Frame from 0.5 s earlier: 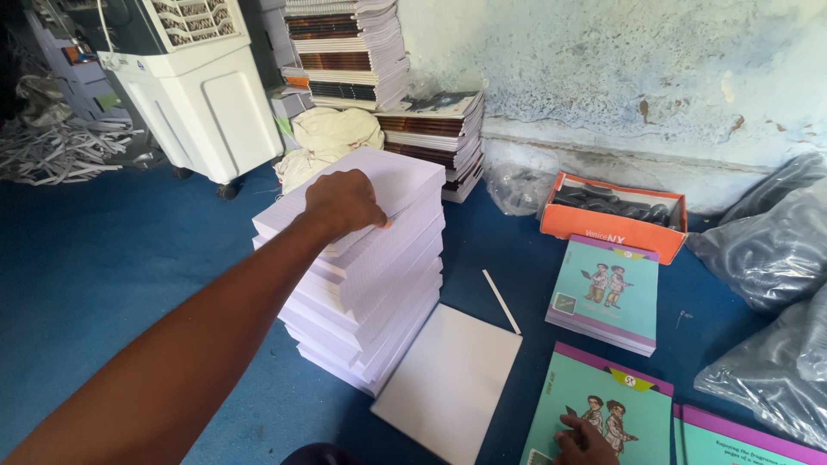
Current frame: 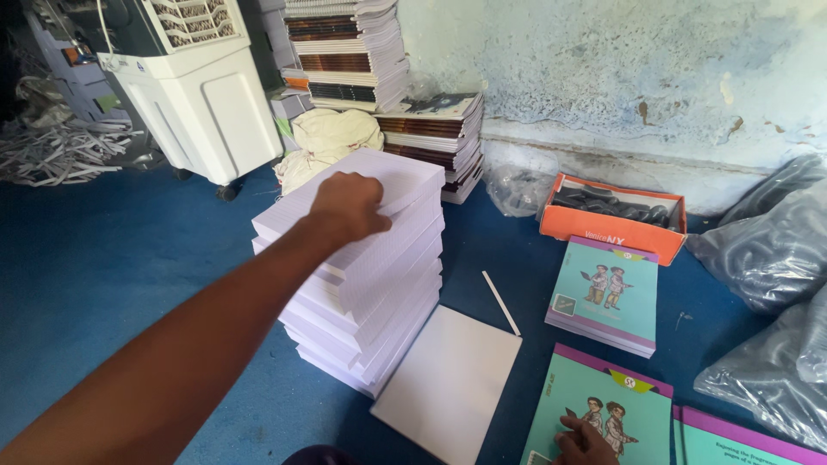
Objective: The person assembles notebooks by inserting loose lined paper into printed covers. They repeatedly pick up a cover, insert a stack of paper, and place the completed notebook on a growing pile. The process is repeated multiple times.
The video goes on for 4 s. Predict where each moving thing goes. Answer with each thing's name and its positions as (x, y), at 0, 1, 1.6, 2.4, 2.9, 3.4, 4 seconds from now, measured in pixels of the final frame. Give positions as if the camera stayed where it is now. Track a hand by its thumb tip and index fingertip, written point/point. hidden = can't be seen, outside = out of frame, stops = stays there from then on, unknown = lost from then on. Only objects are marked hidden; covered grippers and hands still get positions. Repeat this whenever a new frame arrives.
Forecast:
thin stack of lined paper: (355, 196) (344, 192) (347, 193) (386, 179) (473, 137) (577, 281) (583, 408)
left hand: (385, 226)/(373, 209) (387, 219)/(369, 209) (394, 219)/(370, 190) (307, 158)/(300, 162) (393, 158)/(399, 166) (495, 299)/(505, 291) (532, 417)/(526, 386)
right hand: (559, 432)/(564, 420) (413, 186)/(410, 202) (395, 191)/(391, 199) (431, 186)/(433, 181) (541, 159)/(531, 156) (656, 316)/(649, 297) (650, 444)/(647, 431)

